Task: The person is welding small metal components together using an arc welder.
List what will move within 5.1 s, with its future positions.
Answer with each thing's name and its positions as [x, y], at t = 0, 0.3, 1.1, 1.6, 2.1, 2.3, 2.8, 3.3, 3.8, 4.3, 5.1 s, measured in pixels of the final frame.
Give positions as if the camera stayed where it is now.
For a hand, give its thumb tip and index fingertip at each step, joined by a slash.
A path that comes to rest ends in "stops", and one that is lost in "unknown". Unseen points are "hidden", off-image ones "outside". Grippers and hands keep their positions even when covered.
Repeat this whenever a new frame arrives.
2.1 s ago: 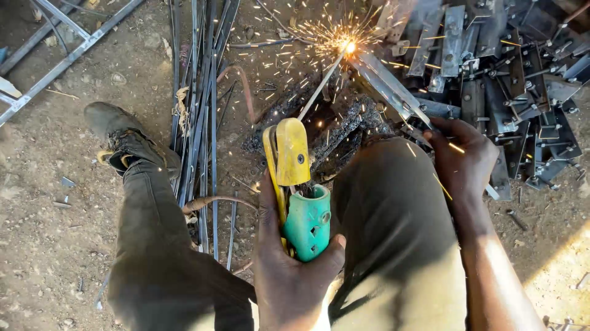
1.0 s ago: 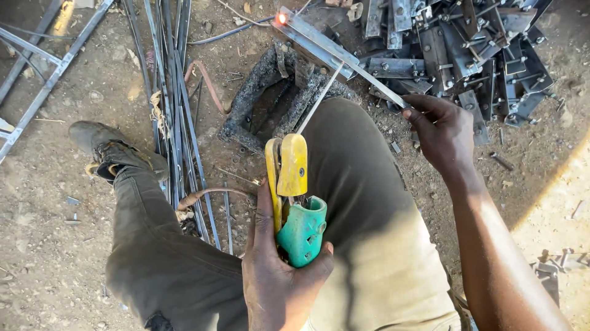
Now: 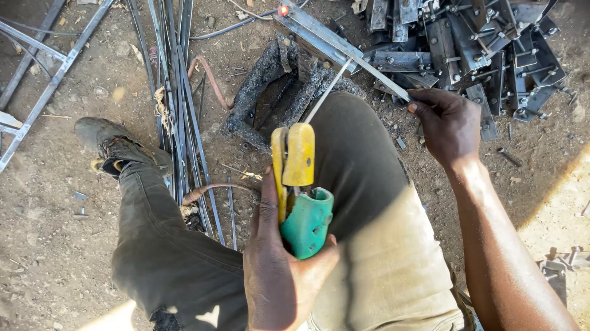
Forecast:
green and yellow electrode holder with welding rod: [302, 197] [334, 200] [320, 189] [222, 184] [265, 170] [267, 173] [268, 170] [269, 175] [267, 178] [260, 192] [302, 193]
left hand: [331, 242]/[267, 167] [344, 247]/[296, 163] [337, 234]/[278, 162] [265, 213]/[189, 175] [289, 200]/[234, 162] [293, 205]/[241, 166] [291, 202]/[240, 166] [292, 206]/[237, 164] [291, 204]/[243, 167] [293, 224]/[233, 182] [326, 233]/[269, 181]

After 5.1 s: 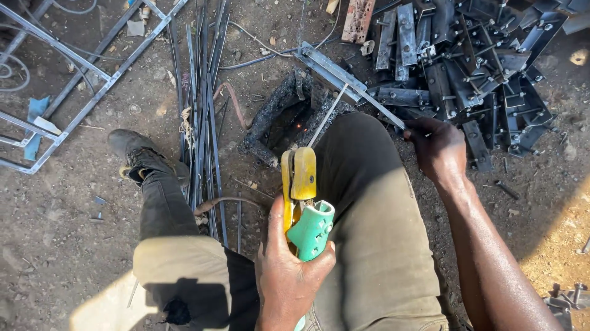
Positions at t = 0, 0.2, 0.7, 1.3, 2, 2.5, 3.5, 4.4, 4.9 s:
green and yellow electrode holder with welding rod: [308, 208] [310, 208] [313, 212] [315, 208] [312, 208] [314, 207] [316, 205] [266, 182] [263, 188]
left hand: [328, 246]/[279, 195] [331, 248]/[286, 192] [328, 247]/[282, 190] [334, 247]/[284, 192] [333, 246]/[282, 192] [332, 245]/[283, 190] [334, 245]/[286, 187] [297, 212]/[242, 165] [295, 219]/[257, 192]
right hand: [405, 134]/[407, 126] [405, 134]/[407, 126] [409, 134]/[410, 125] [411, 134]/[411, 125] [414, 133]/[412, 125] [412, 135]/[412, 127] [412, 134]/[412, 124] [409, 141]/[411, 133] [391, 142]/[386, 148]

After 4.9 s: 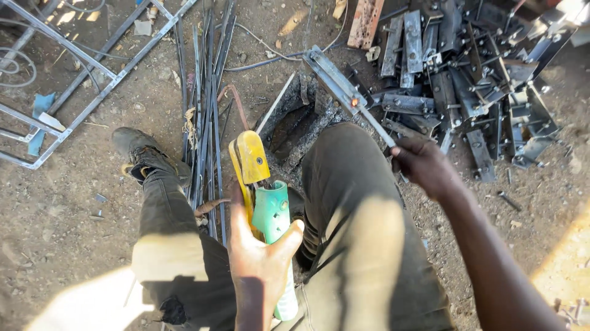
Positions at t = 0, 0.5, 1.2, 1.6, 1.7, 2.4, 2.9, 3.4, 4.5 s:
green and yellow electrode holder with welding rod: [267, 193] [255, 193] [254, 189] [256, 173] [252, 161] [271, 144] [269, 143] [271, 146] [275, 143]
steel bracket with long flat metal strip: [344, 90] [338, 83] [349, 78] [345, 84] [345, 84] [344, 76] [341, 77] [344, 77] [348, 74]
left hand: [298, 226]/[260, 197] [287, 226]/[230, 189] [284, 216]/[240, 185] [282, 200]/[241, 168] [279, 190]/[238, 155] [291, 168]/[243, 135] [288, 169]/[242, 139] [289, 170]/[244, 144] [292, 166]/[253, 137]
right hand: [394, 150]/[389, 156] [391, 148]/[386, 151] [394, 138]/[397, 136] [389, 148]/[394, 144] [390, 149]/[395, 144] [392, 149]/[393, 136] [390, 147]/[391, 136] [390, 146]/[390, 136] [393, 146]/[395, 136]

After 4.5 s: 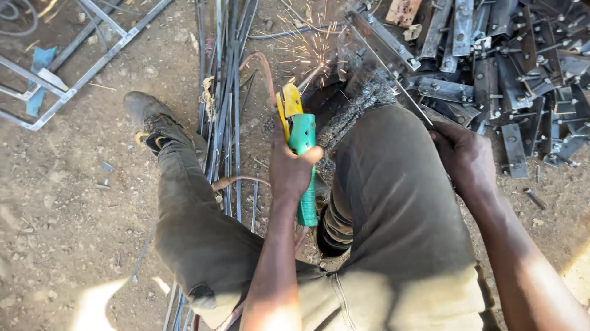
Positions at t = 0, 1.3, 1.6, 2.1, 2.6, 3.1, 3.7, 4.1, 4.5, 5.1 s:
green and yellow electrode holder with welding rod: [300, 125] [286, 147] [289, 157] [289, 160] [295, 127] [305, 125] [304, 134] [294, 131] [284, 147] [299, 173]
steel bracket with long flat metal strip: [385, 53] [383, 51] [382, 53] [381, 53] [379, 54] [380, 51] [378, 57] [369, 49] [378, 52] [377, 54]
left hand: [318, 151]/[276, 116] [319, 177]/[270, 139] [324, 192]/[284, 151] [328, 202]/[269, 148] [326, 160]/[266, 126] [327, 155]/[273, 122] [325, 162]/[275, 130] [318, 161]/[282, 134] [318, 180]/[265, 140] [335, 210]/[282, 163]
right hand: [426, 135]/[428, 125] [428, 134]/[427, 123] [427, 135]/[425, 125] [425, 137]/[425, 123] [425, 137]/[424, 125] [426, 138]/[426, 126] [426, 139]/[428, 126] [427, 144]/[434, 138] [425, 137]/[424, 125] [425, 139]/[423, 126]

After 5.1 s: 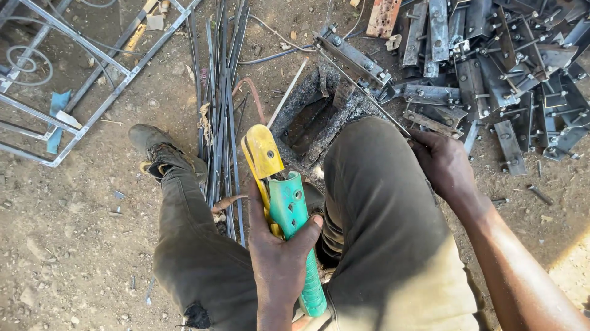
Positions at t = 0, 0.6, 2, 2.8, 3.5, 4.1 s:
green and yellow electrode holder with welding rod: [281, 187] [290, 171] [296, 172] [270, 163] [278, 158] [280, 158]
left hand: [316, 220]/[266, 178] [321, 202]/[273, 160] [324, 203]/[276, 163] [296, 189]/[243, 160] [299, 181]/[250, 154] [311, 194]/[250, 142]

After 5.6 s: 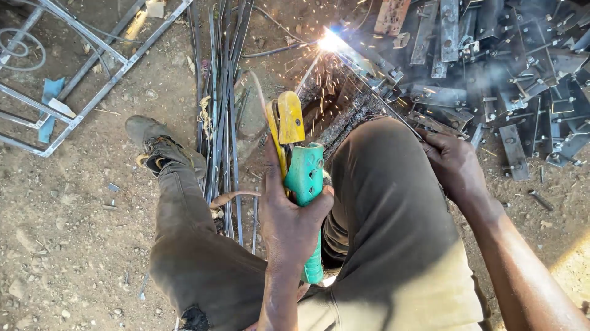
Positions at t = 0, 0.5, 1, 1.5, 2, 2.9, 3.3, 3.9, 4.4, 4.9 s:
green and yellow electrode holder with welding rod: [300, 154] [256, 148] [269, 146] [275, 150] [318, 188] [334, 196] [334, 197] [310, 191] [379, 211] [303, 193]
left hand: [328, 191]/[268, 137] [289, 175]/[228, 137] [293, 174]/[245, 142] [297, 174]/[273, 159] [341, 232]/[284, 162] [357, 245]/[299, 171] [358, 245]/[300, 174] [337, 237]/[292, 176] [377, 256]/[347, 179] [328, 238]/[306, 195]
right hand: [418, 145]/[416, 130] [422, 141]/[418, 125] [423, 138]/[421, 125] [424, 139]/[422, 133] [416, 133]/[413, 122] [417, 131]/[413, 122] stops

